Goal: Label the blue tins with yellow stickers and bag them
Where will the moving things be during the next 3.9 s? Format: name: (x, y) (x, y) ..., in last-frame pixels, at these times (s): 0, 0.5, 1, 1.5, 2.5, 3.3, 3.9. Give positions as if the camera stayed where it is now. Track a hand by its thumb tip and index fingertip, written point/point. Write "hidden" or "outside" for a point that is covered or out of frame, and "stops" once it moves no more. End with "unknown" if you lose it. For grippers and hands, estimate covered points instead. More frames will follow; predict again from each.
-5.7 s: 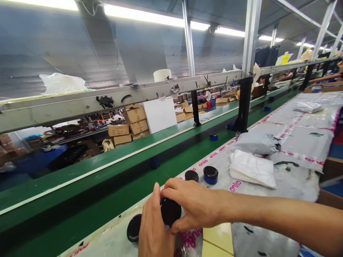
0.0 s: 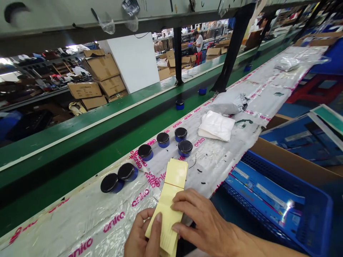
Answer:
bundle of yellow sticker sheets: (169, 203) (171, 196) (171, 196) stops
right hand: (177, 227)/(172, 211) (179, 215)/(171, 206) (178, 209)/(176, 212) (179, 208)/(173, 207) (179, 206)/(179, 208) (180, 209)/(176, 210) (181, 209)/(175, 207)

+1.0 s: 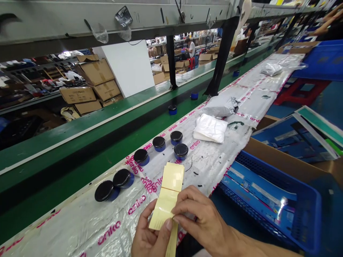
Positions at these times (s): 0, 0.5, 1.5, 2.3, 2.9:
left hand: (175, 216)/(156, 202) (173, 213)/(153, 198) (171, 207)/(154, 197) (169, 205)/(155, 195) (171, 205)/(157, 196)

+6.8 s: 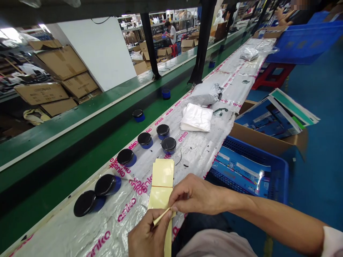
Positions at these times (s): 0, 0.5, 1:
right hand: (174, 210)/(168, 211) (178, 208)/(166, 204) (176, 208)/(171, 211)

